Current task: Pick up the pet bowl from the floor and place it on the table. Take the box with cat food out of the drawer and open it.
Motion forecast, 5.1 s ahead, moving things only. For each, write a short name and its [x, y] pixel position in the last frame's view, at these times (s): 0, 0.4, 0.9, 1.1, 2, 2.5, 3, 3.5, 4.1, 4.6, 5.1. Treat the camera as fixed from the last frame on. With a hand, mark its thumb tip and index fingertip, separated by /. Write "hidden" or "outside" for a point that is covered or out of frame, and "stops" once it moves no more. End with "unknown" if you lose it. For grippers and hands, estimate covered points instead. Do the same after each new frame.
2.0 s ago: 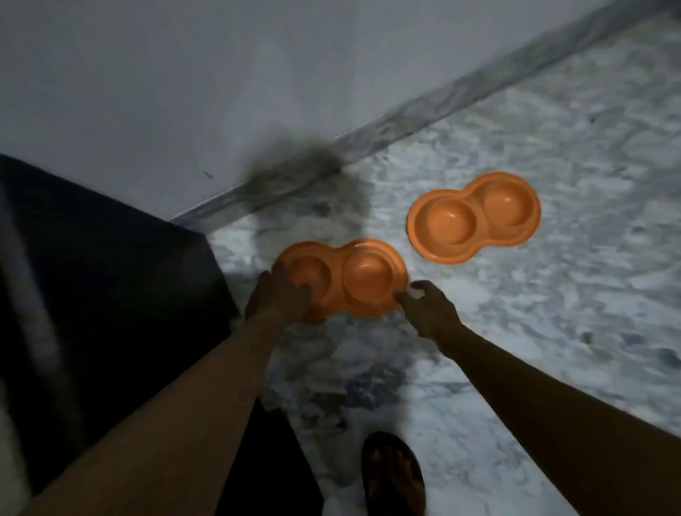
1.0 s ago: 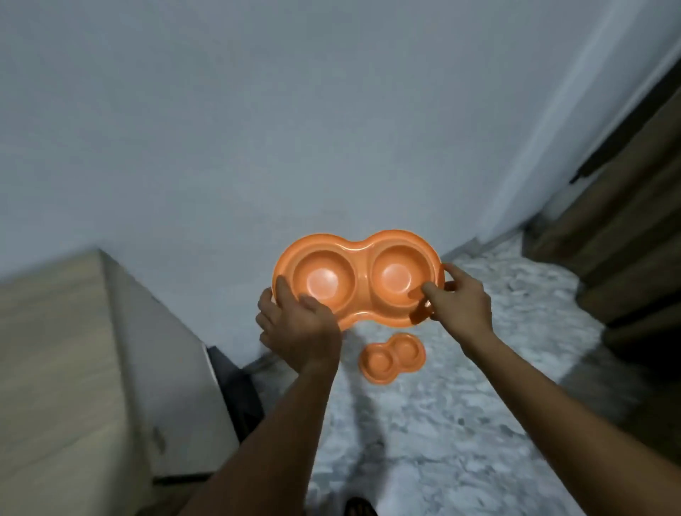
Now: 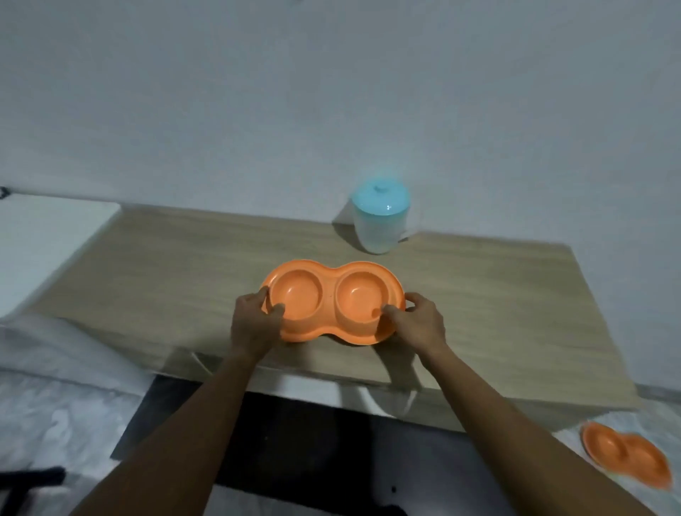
orange double pet bowl: [331, 302] [298, 290] stops
clear plastic cat food box: hidden hidden hidden hidden [234, 371] [164, 389] [166, 278] [182, 265] [188, 253] [192, 247] [152, 235]
clear box lid with blue rim: hidden hidden hidden hidden [250, 359] [197, 367] [191, 274] [207, 262] [211, 255] [215, 250] [163, 250]
left hand: [283, 304]/[269, 299] [255, 288]/[245, 282] [203, 329]/[207, 317] [194, 389]/[196, 384] [233, 389]/[228, 372] [151, 365]/[145, 371] [157, 267]/[158, 266] [175, 255]/[183, 257] [210, 232]/[197, 246] [216, 232]/[216, 238] [147, 239]/[148, 234]
right hand: [382, 304]/[397, 297] [333, 284]/[347, 295] [271, 357]/[274, 354] [246, 399]/[250, 393] [267, 370]/[264, 373] [217, 379]/[217, 393] [208, 275]/[207, 282] [219, 264]/[218, 267] [193, 264]/[195, 277] [192, 257]/[191, 268] [197, 263]/[186, 266]

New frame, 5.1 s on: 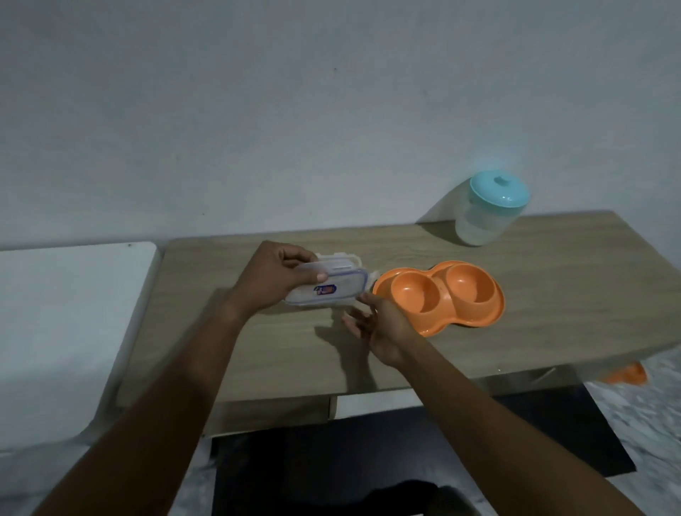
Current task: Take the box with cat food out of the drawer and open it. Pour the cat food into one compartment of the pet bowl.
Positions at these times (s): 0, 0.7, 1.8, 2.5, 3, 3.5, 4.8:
clear plastic cat food box: [328, 271] [327, 280] [491, 244] [483, 255] [471, 255] [471, 254] [369, 243]
clear box lid with blue rim: [327, 287] [328, 348] [321, 350] stops
left hand: [324, 278]/[320, 271] [328, 378]/[333, 353] [399, 292]/[389, 289] [398, 291]/[386, 289] [398, 291]/[386, 288] [397, 291]/[386, 289] [405, 298]/[374, 315]
right hand: [360, 293]/[351, 299] [356, 267]/[370, 264] [500, 247]/[506, 213] [482, 261]/[482, 217] [472, 263]/[472, 216] [472, 263]/[474, 217] [388, 237]/[390, 238]

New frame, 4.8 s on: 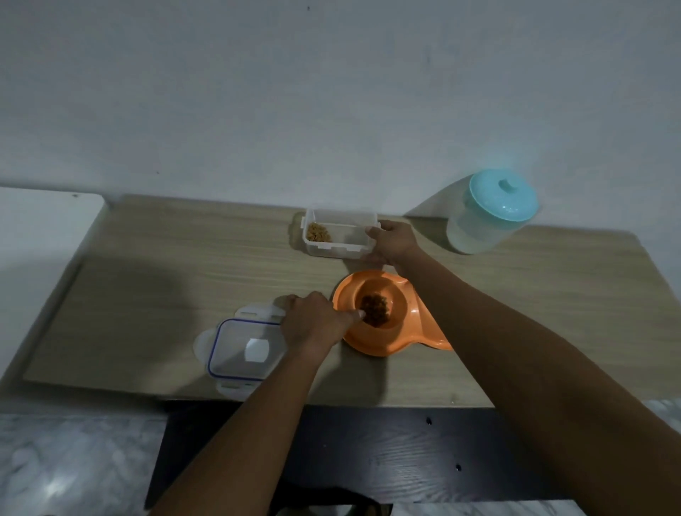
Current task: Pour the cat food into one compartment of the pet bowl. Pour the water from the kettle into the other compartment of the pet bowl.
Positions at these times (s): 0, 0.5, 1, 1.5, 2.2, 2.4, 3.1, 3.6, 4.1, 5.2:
clear water jug with turquoise lid: [490, 211] [490, 211] [489, 212] [506, 218] [556, 293] [556, 295] [561, 296] [568, 294] [572, 294] [561, 298]
left hand: [364, 308]/[330, 317] [398, 316]/[364, 281] [435, 338]/[403, 268] stops
right hand: [364, 230]/[369, 230] [435, 231]/[435, 221] [531, 182]/[524, 191] [545, 192]/[531, 215] [561, 261]/[613, 287] [553, 263]/[606, 289] [557, 262]/[598, 287] [562, 260]/[618, 286] [565, 261]/[621, 286] [568, 266]/[616, 297]

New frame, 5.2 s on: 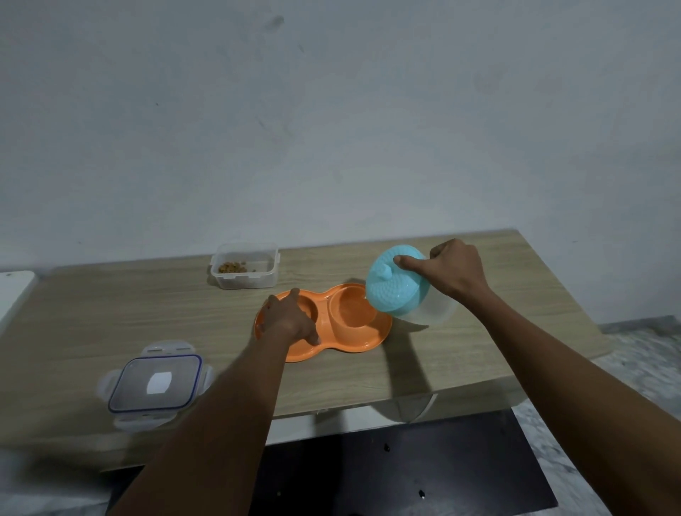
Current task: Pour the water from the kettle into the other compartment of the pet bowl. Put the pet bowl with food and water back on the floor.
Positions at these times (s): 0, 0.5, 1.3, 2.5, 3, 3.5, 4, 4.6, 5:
orange double pet bowl: [325, 320] [325, 320] [325, 320] [327, 328] [439, 321] outside outside [577, 381] [517, 400]
clear water jug with turquoise lid: [410, 286] [389, 257] [351, 236] stops
left hand: [318, 343]/[293, 288] [320, 343]/[294, 287] [321, 341]/[293, 286] [272, 327]/[258, 313] [383, 314]/[370, 295] outside/[653, 325] outside [552, 383]/[544, 375] [498, 404]/[493, 397]
right hand: [398, 257]/[439, 275] [396, 225]/[419, 256] [381, 242]/[388, 257] [384, 320]/[397, 322] [518, 324]/[521, 324] outside outside [617, 381]/[615, 379] [541, 395]/[542, 396]

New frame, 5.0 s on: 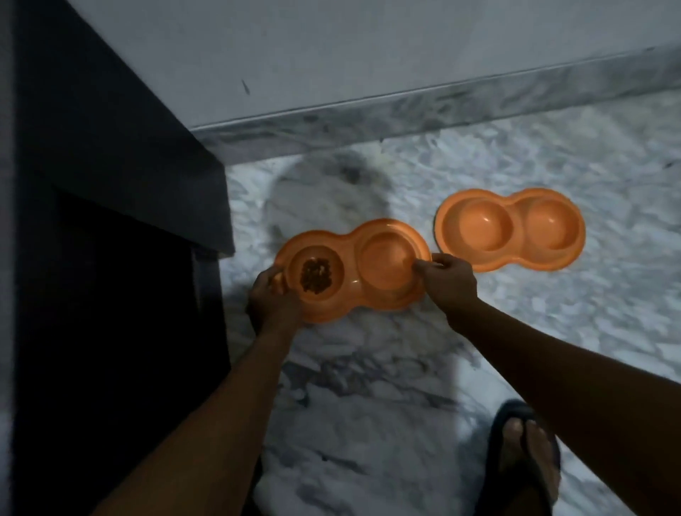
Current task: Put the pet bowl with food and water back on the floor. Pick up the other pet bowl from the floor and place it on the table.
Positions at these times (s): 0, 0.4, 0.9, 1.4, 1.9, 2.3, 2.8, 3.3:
orange double pet bowl: [511, 229] [511, 229] [515, 227] [678, 144] hidden hidden hidden hidden
left hand: [288, 287]/[286, 269] [323, 262]/[307, 248] [460, 228]/[428, 224] [574, 127]/[541, 144] unknown
right hand: [410, 259]/[424, 258] [414, 255]/[429, 249] [570, 232]/[587, 239] outside unknown

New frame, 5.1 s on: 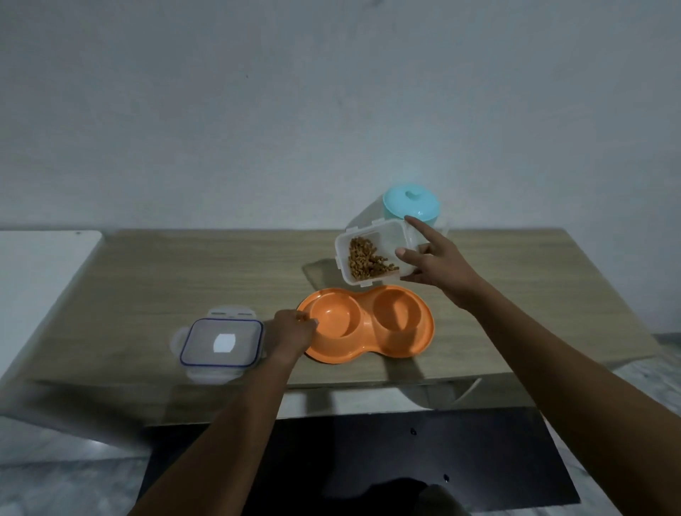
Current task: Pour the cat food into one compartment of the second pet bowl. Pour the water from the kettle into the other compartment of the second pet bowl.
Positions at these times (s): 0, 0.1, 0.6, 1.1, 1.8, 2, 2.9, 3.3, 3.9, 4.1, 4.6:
clear plastic cat food box: [377, 252] [378, 256] [371, 268] [363, 271] [362, 271] [362, 272] [321, 255] stops
clear water jug with turquoise lid: [411, 212] [411, 212] [411, 212] [411, 212] [411, 212] [411, 212] [411, 212] [411, 212] [410, 220] [422, 222] [471, 263]
left hand: [318, 319]/[304, 312] [328, 317]/[307, 304] [350, 346]/[323, 301] [351, 348]/[325, 301] [351, 347]/[327, 301] [352, 348]/[325, 301] [348, 345]/[320, 299] [369, 337]/[337, 286] [393, 337]/[356, 289] stops
right hand: [396, 251]/[405, 216] [398, 257]/[407, 219] [388, 275]/[394, 228] [381, 280]/[384, 232] [380, 279]/[383, 232] [378, 278]/[384, 232] [343, 252]/[342, 256] [428, 215]/[422, 216] [430, 198]/[432, 219] [444, 198]/[444, 215] [481, 234]/[516, 249]

